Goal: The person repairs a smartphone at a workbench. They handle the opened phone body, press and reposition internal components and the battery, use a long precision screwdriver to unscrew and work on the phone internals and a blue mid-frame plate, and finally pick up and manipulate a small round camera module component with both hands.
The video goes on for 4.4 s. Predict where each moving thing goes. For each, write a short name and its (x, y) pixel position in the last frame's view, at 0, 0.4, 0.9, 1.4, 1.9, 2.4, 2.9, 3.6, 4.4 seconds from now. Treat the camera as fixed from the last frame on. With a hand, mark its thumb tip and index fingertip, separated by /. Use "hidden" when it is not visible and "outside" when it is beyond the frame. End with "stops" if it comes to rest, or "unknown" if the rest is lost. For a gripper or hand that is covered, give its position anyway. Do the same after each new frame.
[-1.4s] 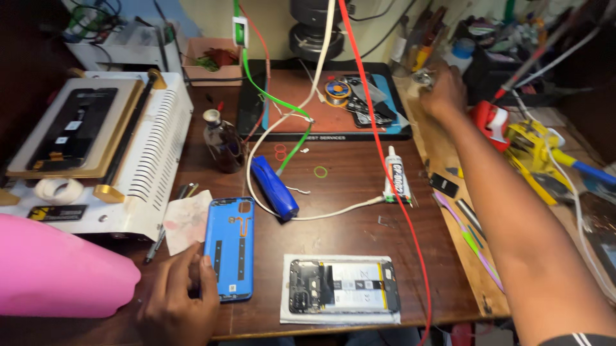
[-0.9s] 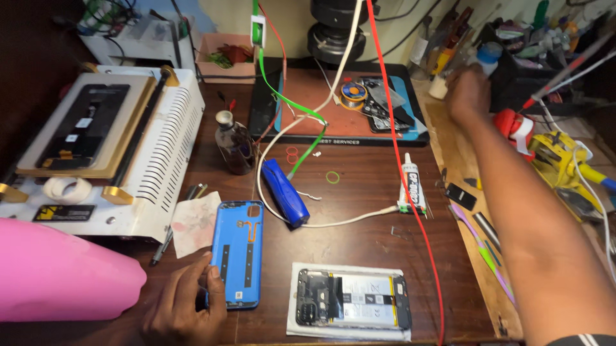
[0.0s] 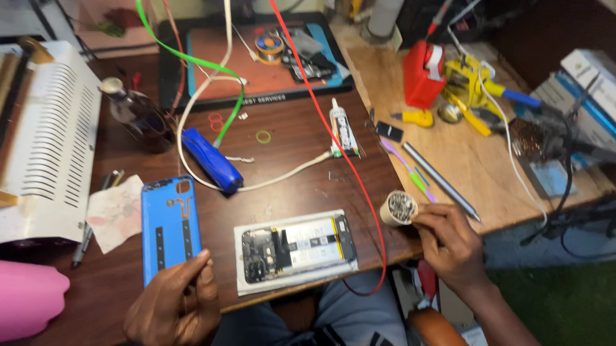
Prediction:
small round beige container of screws and parts: (399, 209) (400, 211) (394, 223) (408, 231) (411, 230) (414, 223) (413, 224) (411, 225) (399, 222)
left hand: (205, 258)/(202, 253) (277, 277)/(278, 264) (369, 234)/(371, 209) (412, 231)/(393, 217) (399, 225)/(399, 210) (393, 223)/(396, 204) (391, 230)/(393, 206) (396, 240)/(396, 213) (391, 235)/(384, 211)
right hand: (421, 224)/(417, 215) (396, 231)/(415, 194) (398, 239)/(407, 204) (411, 245)/(425, 211) (410, 241)/(426, 213) (412, 238)/(427, 206) (414, 242)/(426, 206) (422, 242)/(430, 209) (411, 241)/(402, 210)

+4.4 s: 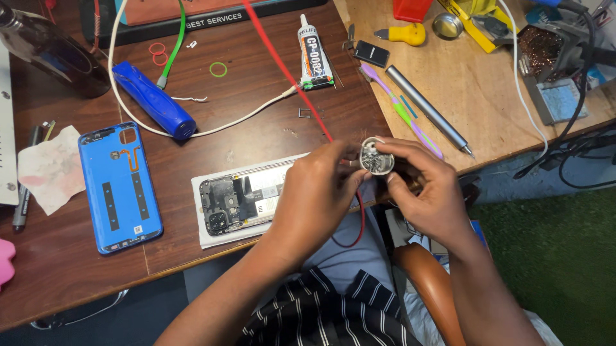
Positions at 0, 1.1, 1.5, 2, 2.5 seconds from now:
right hand: (390, 178)/(381, 144) (372, 171)/(374, 147) (376, 170)/(371, 148) (373, 171)/(375, 146) (376, 167)/(376, 153)

